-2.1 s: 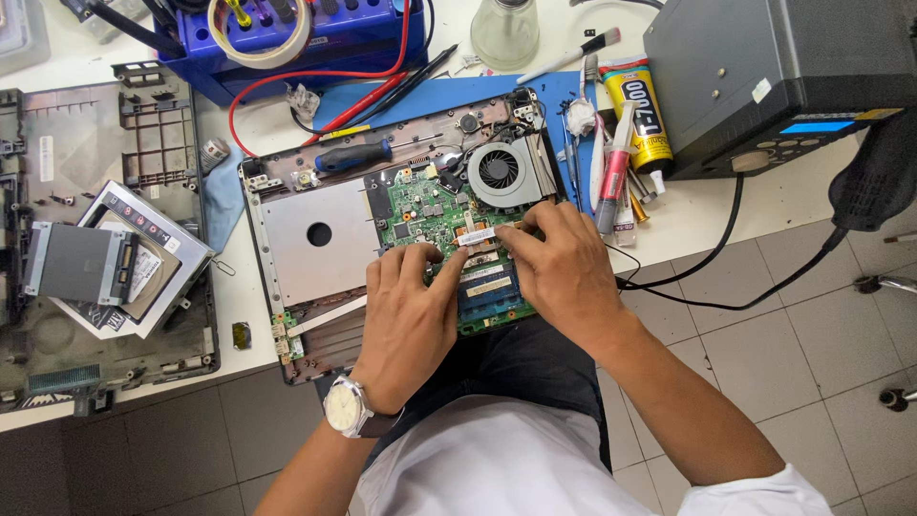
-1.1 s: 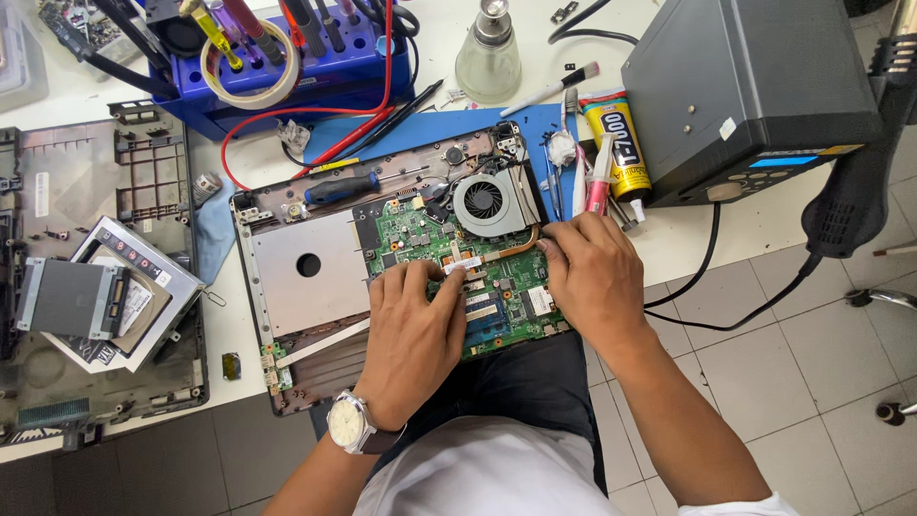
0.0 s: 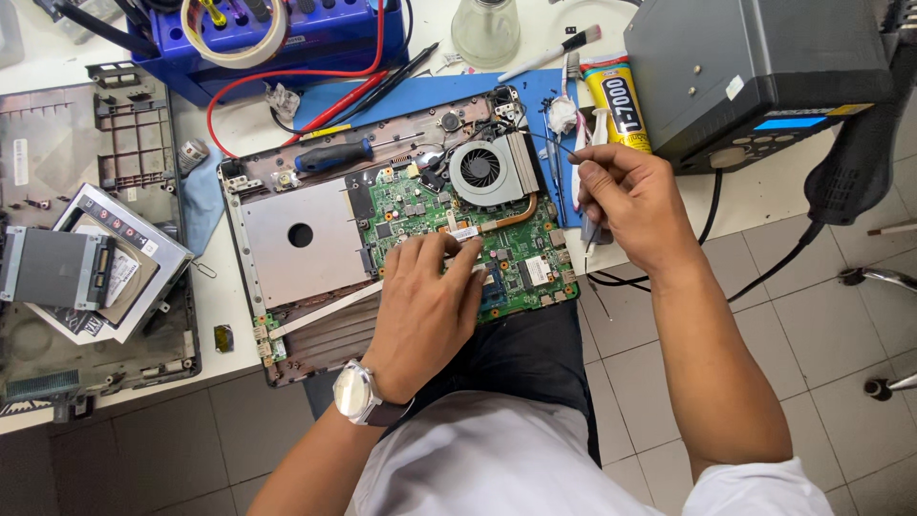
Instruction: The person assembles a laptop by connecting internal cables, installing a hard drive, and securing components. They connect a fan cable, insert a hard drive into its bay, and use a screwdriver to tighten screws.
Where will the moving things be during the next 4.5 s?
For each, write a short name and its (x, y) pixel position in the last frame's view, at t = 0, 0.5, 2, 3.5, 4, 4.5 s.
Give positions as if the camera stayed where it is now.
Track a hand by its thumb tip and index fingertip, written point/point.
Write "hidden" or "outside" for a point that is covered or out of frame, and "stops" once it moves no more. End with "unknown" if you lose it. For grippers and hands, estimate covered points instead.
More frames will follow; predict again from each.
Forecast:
thin black laptop wire: (550, 142) (567, 144) (478, 214) (463, 225) (458, 230) (453, 235)
left hand: (480, 274)/(481, 246) (593, 231)/(566, 231) (458, 182)/(448, 181) (435, 169)/(441, 171) (423, 173)/(432, 173) (423, 177)/(432, 187)
right hand: (580, 162)/(573, 161) (594, 165)/(586, 169) (521, 213)/(514, 216) (477, 128)/(477, 124) (477, 130)/(477, 131) (482, 132)/(485, 137)

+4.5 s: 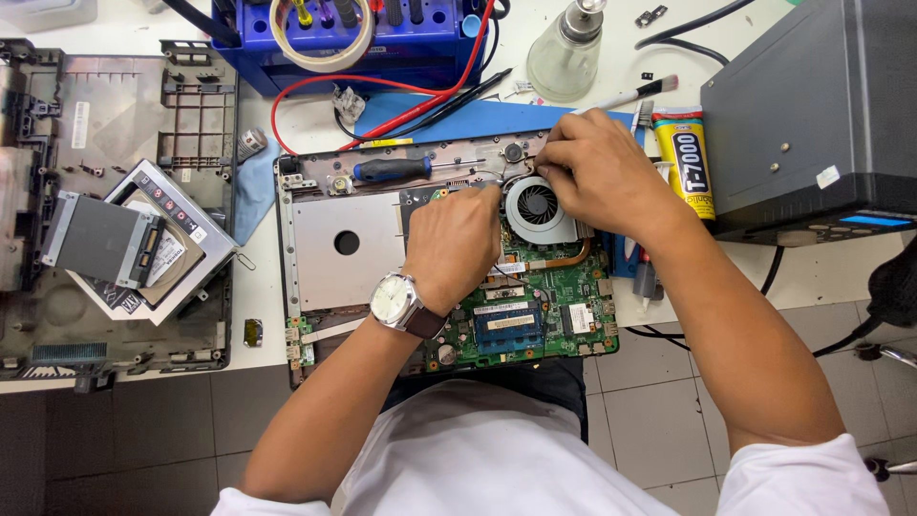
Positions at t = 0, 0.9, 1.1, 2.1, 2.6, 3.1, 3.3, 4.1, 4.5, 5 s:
thin black laptop wire: (500, 269) (503, 273) (507, 269) (516, 260) (555, 248) (564, 247) (573, 236) (548, 233) (534, 233) (536, 235)
left hand: (483, 209)/(488, 219) (499, 227)/(483, 232) (500, 227)/(487, 215) (502, 229)/(495, 221) (545, 254)/(553, 239) (549, 259)/(559, 247) (562, 242)/(570, 235) (509, 216)/(515, 217) (493, 217)/(505, 218) (506, 222)/(507, 223)
right hand: (546, 171)/(548, 175) (542, 168)/(540, 166) (542, 187)/(544, 172) (598, 277)/(589, 271) (580, 260)/(569, 255) (583, 259)/(578, 248) (582, 245)/(576, 233) (622, 227)/(622, 225) (609, 232)/(610, 228) (609, 242)/(607, 238)

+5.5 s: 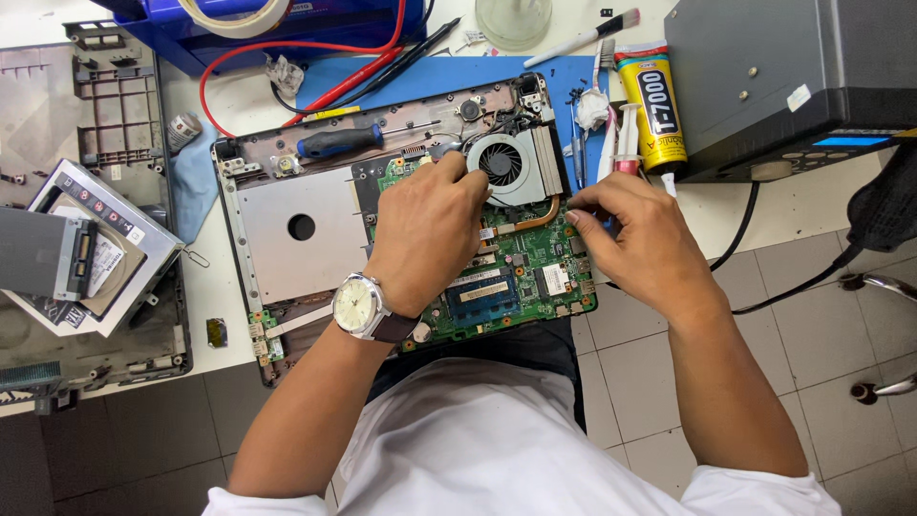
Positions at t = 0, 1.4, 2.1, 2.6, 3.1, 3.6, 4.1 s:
thin black laptop wire: (499, 204) (524, 201) (523, 203) (512, 206) (504, 209) stops
left hand: (480, 191)/(475, 196) (478, 221)/(485, 216) (485, 226)/(487, 229) (456, 212)/(465, 206) (437, 201)/(454, 186) stops
right hand: (575, 209)/(570, 204) (580, 190)/(574, 186) (582, 190)/(565, 177) (571, 195)/(563, 195) (557, 207)/(545, 203) (547, 190)/(547, 197) (537, 186)/(538, 194)

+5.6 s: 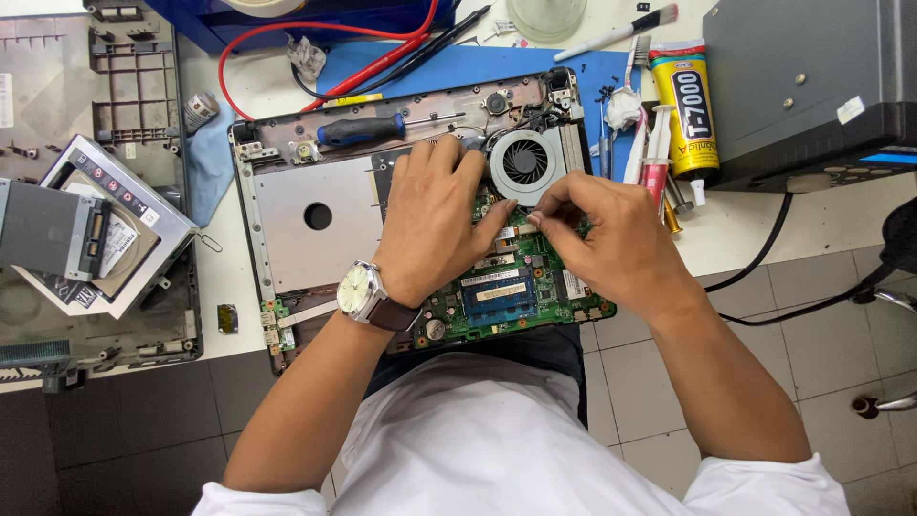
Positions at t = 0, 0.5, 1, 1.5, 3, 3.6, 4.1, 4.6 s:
thin black laptop wire: (521, 211) (520, 211) (519, 212) (519, 209) (530, 213) (542, 209) (552, 211) (568, 205)
left hand: (507, 210)/(478, 185) (504, 214)/(477, 183) (502, 207)/(477, 176) (509, 210)/(476, 172) (513, 226)/(480, 181) (523, 223)/(506, 161) (527, 222)/(516, 163) (547, 206)/(552, 188)
right hand: (541, 218)/(544, 218) (536, 222)/(539, 218) (534, 215)/(534, 209) (533, 223)/(533, 212) (556, 215)/(549, 198) (563, 207)/(554, 181) (576, 201)/(565, 187) (591, 208)/(584, 202)

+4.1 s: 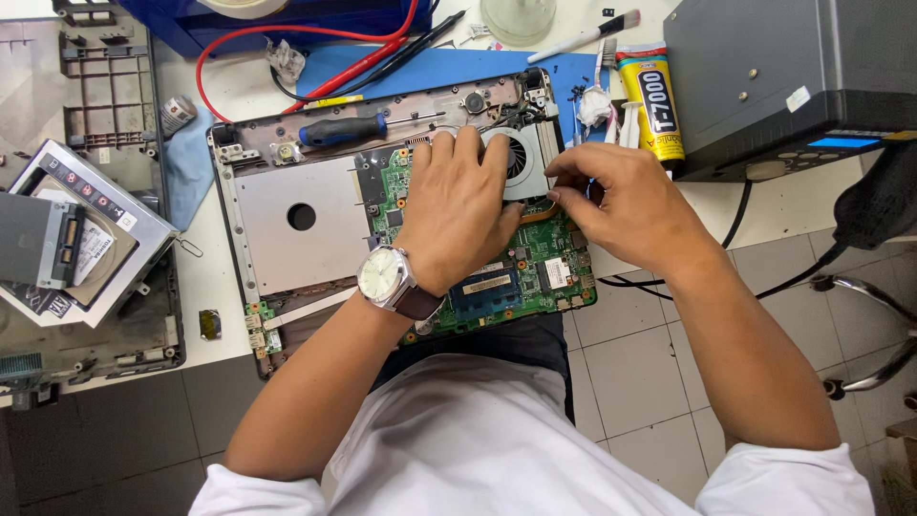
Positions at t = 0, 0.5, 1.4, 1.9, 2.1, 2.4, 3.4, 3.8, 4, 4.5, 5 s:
thin black laptop wire: (533, 202) (548, 197) (556, 212) (543, 212) (542, 208) (544, 207) (557, 223) (570, 233) stops
left hand: (510, 215)/(497, 157) (529, 199)/(532, 180) (561, 283)/(546, 267) (546, 304)/(523, 289) (539, 284)/(515, 282) (513, 259)/(496, 260) (557, 257)/(542, 260) (591, 286)/(566, 282) (597, 286)/(574, 285) (563, 271)/(550, 266) (556, 255)/(538, 263)
right hand: (556, 191)/(545, 178) (570, 199)/(563, 193) (570, 206)/(568, 207) (569, 213)/(566, 214) (566, 210)/(565, 209) (573, 219)/(568, 206) (583, 232)/(572, 232) (580, 279)/(575, 255) (581, 275)/(576, 260) (574, 275)/(571, 265) (580, 248)/(576, 235)

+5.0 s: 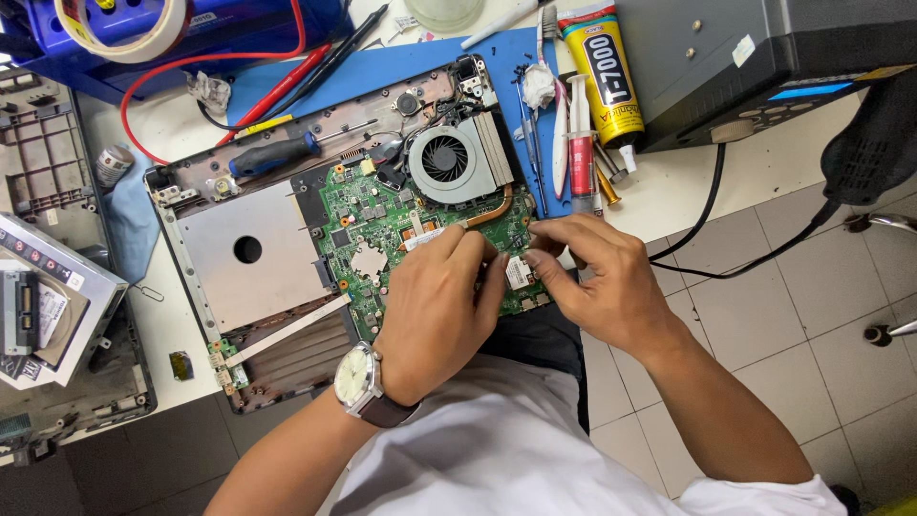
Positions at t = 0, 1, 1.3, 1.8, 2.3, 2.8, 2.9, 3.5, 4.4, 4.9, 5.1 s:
thin black laptop wire: (519, 229) (510, 213) (510, 198) (511, 194) (528, 196) (537, 211) (542, 222) (538, 257) stops
left hand: (502, 259)/(486, 269) (526, 284)/(541, 277) (529, 260)/(536, 255) (521, 258)/(527, 262) (528, 258)/(533, 254) (528, 255)/(532, 251) (532, 256)/(533, 250) (537, 257)/(531, 253) (533, 260)/(529, 256) stops
right hand: (529, 248)/(523, 234) (524, 214)/(513, 203) (526, 211)/(519, 196) (529, 207)/(522, 206) (540, 196)/(529, 210) (549, 205)/(536, 200) (559, 228)/(550, 214) (528, 320)/(539, 285) (527, 308)/(538, 291) (528, 308)/(534, 281) (528, 308)/(534, 280)

